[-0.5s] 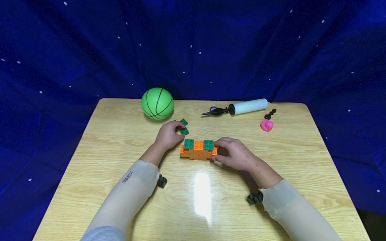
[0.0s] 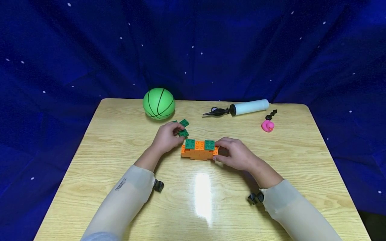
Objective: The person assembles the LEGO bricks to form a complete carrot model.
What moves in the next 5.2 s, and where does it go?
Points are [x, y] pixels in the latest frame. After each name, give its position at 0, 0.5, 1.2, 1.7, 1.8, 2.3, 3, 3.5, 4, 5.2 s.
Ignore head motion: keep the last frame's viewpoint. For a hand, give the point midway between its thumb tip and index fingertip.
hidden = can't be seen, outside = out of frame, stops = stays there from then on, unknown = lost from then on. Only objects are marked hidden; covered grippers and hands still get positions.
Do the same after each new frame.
small green LEGO plate: [183, 134] [182, 132] [191, 136] [198, 142] stops
left hand: [187, 133] [185, 132] [194, 138] [201, 143] [201, 143] [201, 145] [201, 147] [201, 147] [199, 141] [181, 124]

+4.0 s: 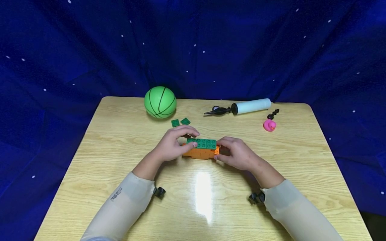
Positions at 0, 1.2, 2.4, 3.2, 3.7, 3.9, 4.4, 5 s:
small green LEGO plate: [176, 123] [175, 123] [175, 125] [175, 131] [176, 132] [179, 136] [186, 142] [187, 143]
left hand: [200, 140] [182, 124] [180, 125] [180, 130] [180, 132] [183, 136] [190, 142] [191, 143]

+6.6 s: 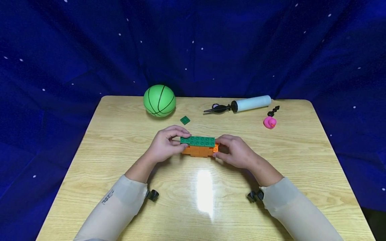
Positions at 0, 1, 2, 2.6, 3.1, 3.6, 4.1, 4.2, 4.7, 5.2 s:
left hand: [191, 141] [190, 142] [192, 145] [190, 147] [190, 147] [189, 148] stops
right hand: [215, 147] [215, 147] [216, 143] [210, 131] [199, 124] [192, 122] [188, 119] [188, 119] [187, 120] [189, 122]

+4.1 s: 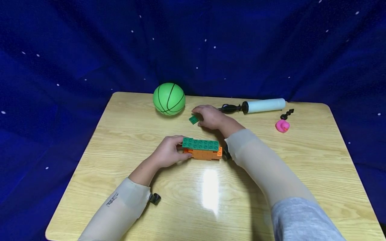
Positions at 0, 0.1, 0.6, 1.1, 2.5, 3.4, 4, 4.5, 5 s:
small green LEGO plate: [194, 119] [194, 119] [194, 120] [197, 123] [221, 132] [223, 144] stops
right hand: [197, 118] [197, 118] [196, 120] [198, 122] [222, 132] [224, 144] stops

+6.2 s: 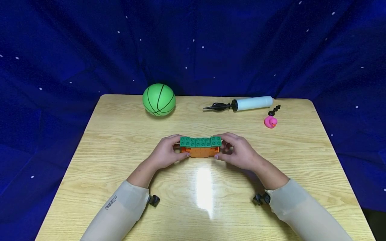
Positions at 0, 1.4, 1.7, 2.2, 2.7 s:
small green LEGO plate: [201, 143] [202, 138] [204, 134] [204, 132] hidden
small green LEGO plate: [185, 141] [188, 136] [189, 131] [191, 129] hidden
small green LEGO plate: [216, 141] [217, 136] [218, 131] [218, 129] hidden

